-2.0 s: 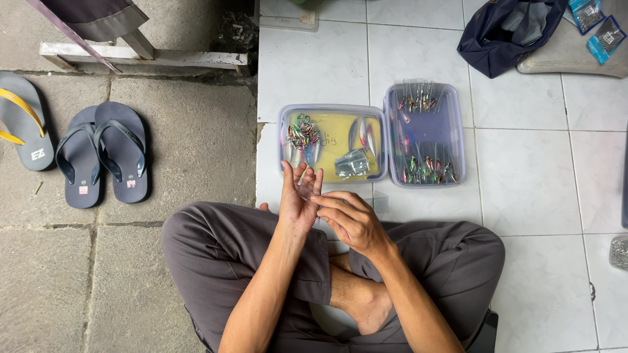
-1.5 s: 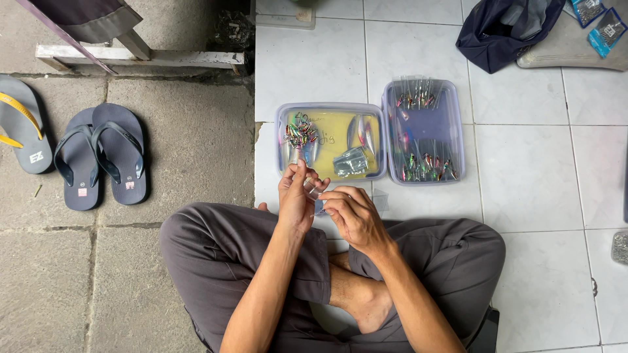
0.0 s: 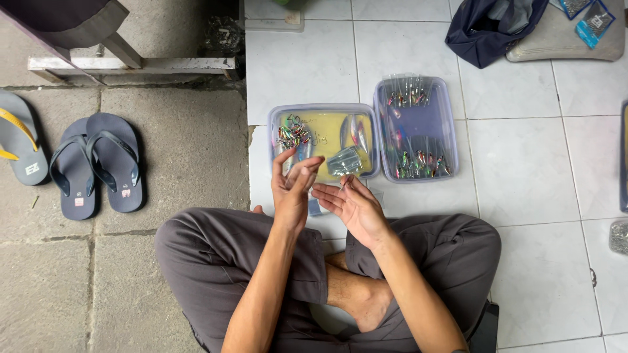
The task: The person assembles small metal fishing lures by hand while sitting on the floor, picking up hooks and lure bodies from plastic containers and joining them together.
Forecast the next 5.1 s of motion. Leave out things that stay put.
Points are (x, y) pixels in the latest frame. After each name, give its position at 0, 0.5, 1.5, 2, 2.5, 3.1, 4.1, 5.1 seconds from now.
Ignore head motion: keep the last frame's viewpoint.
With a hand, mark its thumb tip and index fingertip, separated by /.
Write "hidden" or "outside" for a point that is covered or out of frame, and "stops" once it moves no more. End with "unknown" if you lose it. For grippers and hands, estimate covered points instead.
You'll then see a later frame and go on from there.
small clear plastic sleeve: (303, 175) (305, 181) (303, 192) (303, 194) (305, 195) (302, 195) (305, 190) (313, 183)
pink-wrapped fishing hook: (344, 183) (339, 192) (324, 200) (322, 200) (317, 202) (311, 202) (332, 195) (359, 195)
left hand: (308, 167)/(294, 149) (290, 164)/(306, 163) (274, 165)/(288, 164) (275, 166)/(290, 165) (278, 168)/(294, 167) (273, 166)/(291, 166) (294, 168)/(298, 168) (313, 191)/(304, 159)
right hand: (345, 183)/(343, 183) (337, 194)/(336, 192) (330, 195)/(328, 194) (327, 200)/(325, 194) (322, 199)/(320, 198) (317, 205)/(314, 205) (331, 195)/(329, 194) (358, 196)/(356, 193)

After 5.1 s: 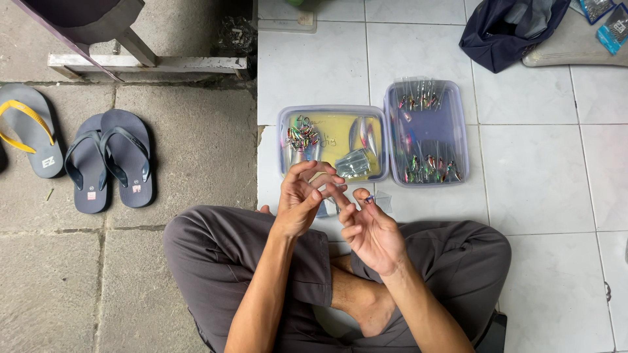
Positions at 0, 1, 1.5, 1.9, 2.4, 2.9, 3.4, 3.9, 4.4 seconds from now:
small clear plastic sleeve: (322, 184) (314, 175) (330, 182) (331, 185) (335, 184) stops
pink-wrapped fishing hook: (368, 198) (372, 196) (347, 196) (347, 195) (350, 190) (348, 190) (344, 192) stops
left hand: (322, 192)/(314, 160) (313, 178)/(294, 156) (322, 182)/(318, 168) (322, 182)/(320, 170) (327, 184)/(324, 172) (331, 184)/(323, 172) (329, 183)/(321, 171) (331, 185)/(323, 170) (330, 190)/(320, 169)
right hand: (367, 199)/(365, 196) (370, 196)/(366, 191) (354, 196)/(354, 192) (356, 196)/(355, 191) (357, 194)/(358, 188) (355, 193)/(356, 188) (353, 194)/(349, 195) (350, 193)/(349, 194) (348, 197)/(350, 197)

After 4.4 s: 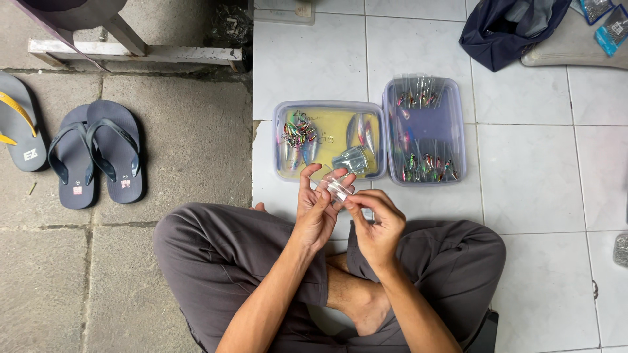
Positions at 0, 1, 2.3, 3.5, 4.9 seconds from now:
small clear plastic sleeve: (334, 187) (338, 189) (426, 99) hidden hidden
pink-wrapped fishing hook: (342, 195) (349, 195) (432, 92) hidden hidden
small clear plastic sleeve: hidden hidden hidden (355, 168) (348, 189)
left hand: (328, 189)/(318, 167) (340, 197)/(320, 170) (332, 181)/(322, 173) (339, 180)/(342, 174) (353, 197)/(353, 185)
right hand: (346, 197)/(348, 198) (357, 200)/(374, 199) (438, 95)/(431, 89) (364, 174)/(370, 163) (355, 190)/(355, 188)

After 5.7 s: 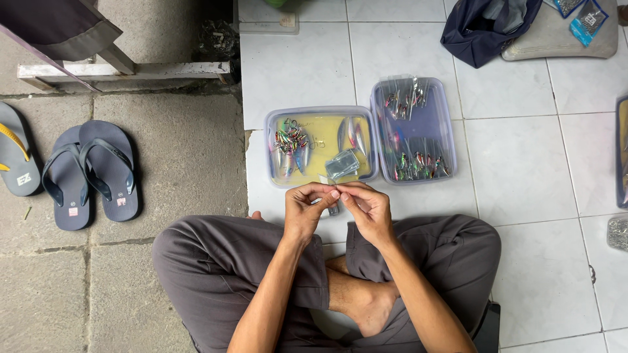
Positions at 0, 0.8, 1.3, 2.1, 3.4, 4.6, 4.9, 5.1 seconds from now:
small clear plastic sleeve: (330, 184) (333, 186) (333, 186) (316, 181) (327, 183) (343, 189) stops
left hand: (340, 193)/(335, 188) (340, 191)/(337, 191) (341, 192)/(338, 195) (322, 178)/(320, 185) (339, 190)/(335, 189) (349, 200)/(347, 184) stops
right hand: (343, 193)/(334, 187) (345, 192)/(336, 189) (338, 202)/(337, 191) (346, 165)/(355, 152) (340, 192)/(332, 186) (346, 187)/(344, 183) stops

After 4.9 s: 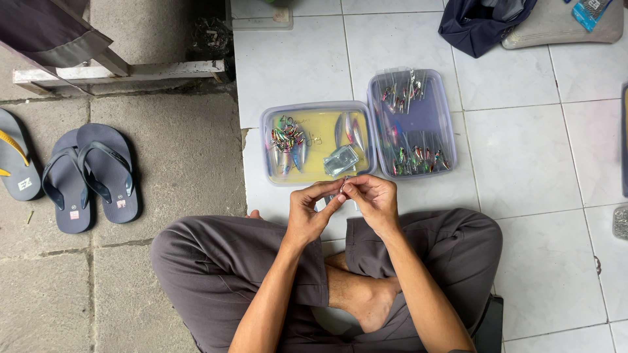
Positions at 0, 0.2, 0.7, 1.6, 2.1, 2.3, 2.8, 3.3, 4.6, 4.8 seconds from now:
small clear plastic sleeve: (341, 186) (342, 186) (339, 184) (324, 193) (313, 201) (315, 199) (326, 184) (328, 183) (332, 183) (325, 184)
left hand: (347, 198)/(344, 182) (346, 196)/(345, 181) (343, 193)/(344, 180) (310, 181)/(315, 155) (290, 172)/(297, 163) (288, 173)/(297, 161) (333, 187)/(324, 159) (336, 189)/(327, 165) (334, 191)/(323, 171) (321, 183)/(309, 166)
right hand: (345, 184)/(344, 181) (344, 186)/(343, 183) (342, 185)/(344, 180) (332, 198)/(336, 194) (318, 198)/(326, 194) (316, 202)/(327, 192) (335, 188)/(345, 192) (337, 190)/(346, 192) (339, 191)/(349, 190) (336, 194)/(339, 192)

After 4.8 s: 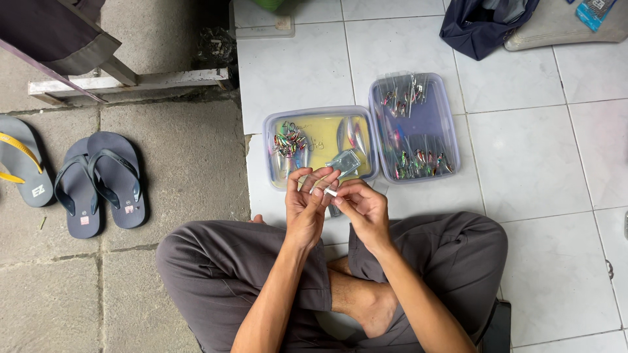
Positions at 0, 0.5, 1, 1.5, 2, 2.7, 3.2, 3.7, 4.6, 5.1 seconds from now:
small clear plastic sleeve: (325, 188) (320, 189) (316, 186) (285, 183) (285, 180) (283, 178) stops
green-wrapped fishing hook: hidden hidden hidden hidden hidden hidden (295, 148) (306, 154) (313, 173) (296, 181)
left hand: (321, 187)/(310, 170) (319, 185)/(314, 168) (317, 184)/(314, 172) (283, 182)/(276, 171) (290, 182)/(277, 170) (282, 179)/(269, 170) (270, 176)/(265, 167) (270, 176)/(270, 165) stops
right hand: (337, 198)/(340, 196) (323, 213)/(322, 192) (327, 198)/(317, 191) (289, 187)/(287, 189) (297, 186)/(285, 180) (290, 187)/(285, 183) (301, 153)/(297, 150) (308, 153)/(308, 152) (317, 172)/(317, 167) (297, 182)/(300, 176)

